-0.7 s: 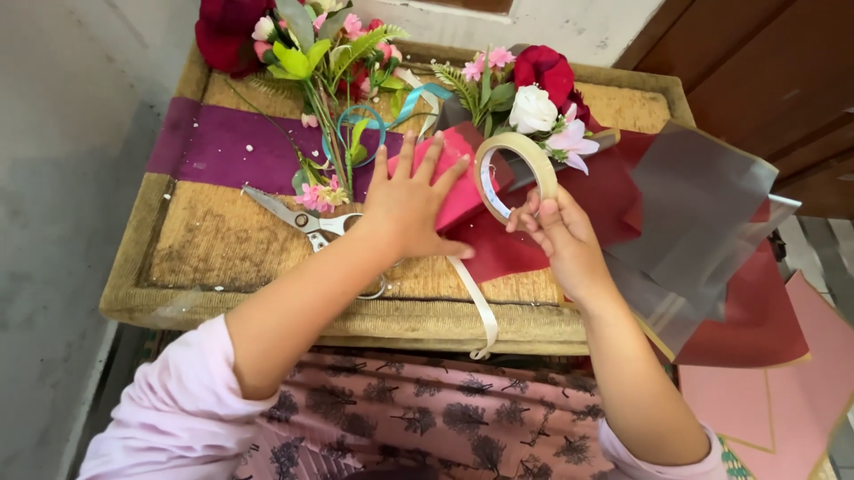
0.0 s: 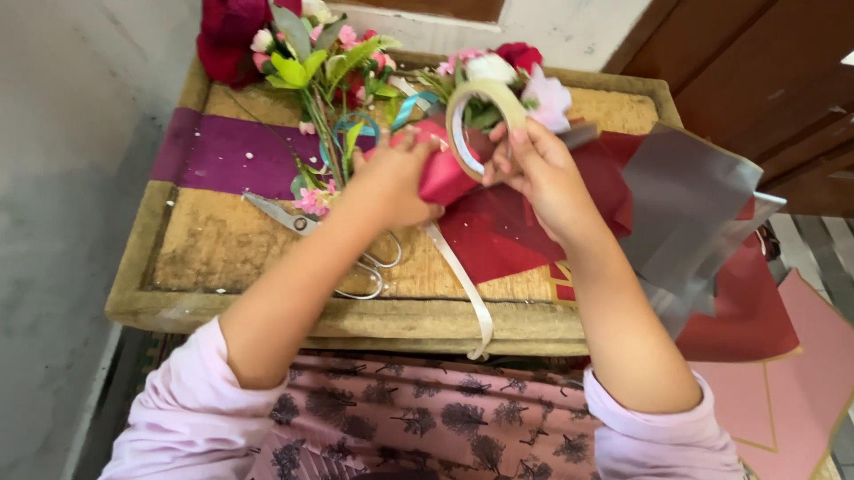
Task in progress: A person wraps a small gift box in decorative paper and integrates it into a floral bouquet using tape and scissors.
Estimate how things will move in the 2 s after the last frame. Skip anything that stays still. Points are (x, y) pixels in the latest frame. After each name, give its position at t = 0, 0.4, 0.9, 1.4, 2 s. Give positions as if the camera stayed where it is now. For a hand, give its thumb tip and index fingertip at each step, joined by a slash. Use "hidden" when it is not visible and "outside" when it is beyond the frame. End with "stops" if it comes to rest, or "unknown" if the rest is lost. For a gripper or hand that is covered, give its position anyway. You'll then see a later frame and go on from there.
roll of clear tape: (486, 129) (493, 152) (491, 126) stops
pink wrapped box with attached flowers: (440, 160) (419, 153) (418, 151) (416, 141) (414, 141)
left hand: (442, 213)/(438, 142) (437, 187)/(439, 182) (452, 190)/(457, 185) (454, 182)/(448, 166) (450, 180)/(446, 155)
right hand: (521, 128)/(497, 134) (527, 149)/(503, 157) (525, 126)/(499, 134) (525, 127)/(499, 135) (529, 133)/(505, 139)

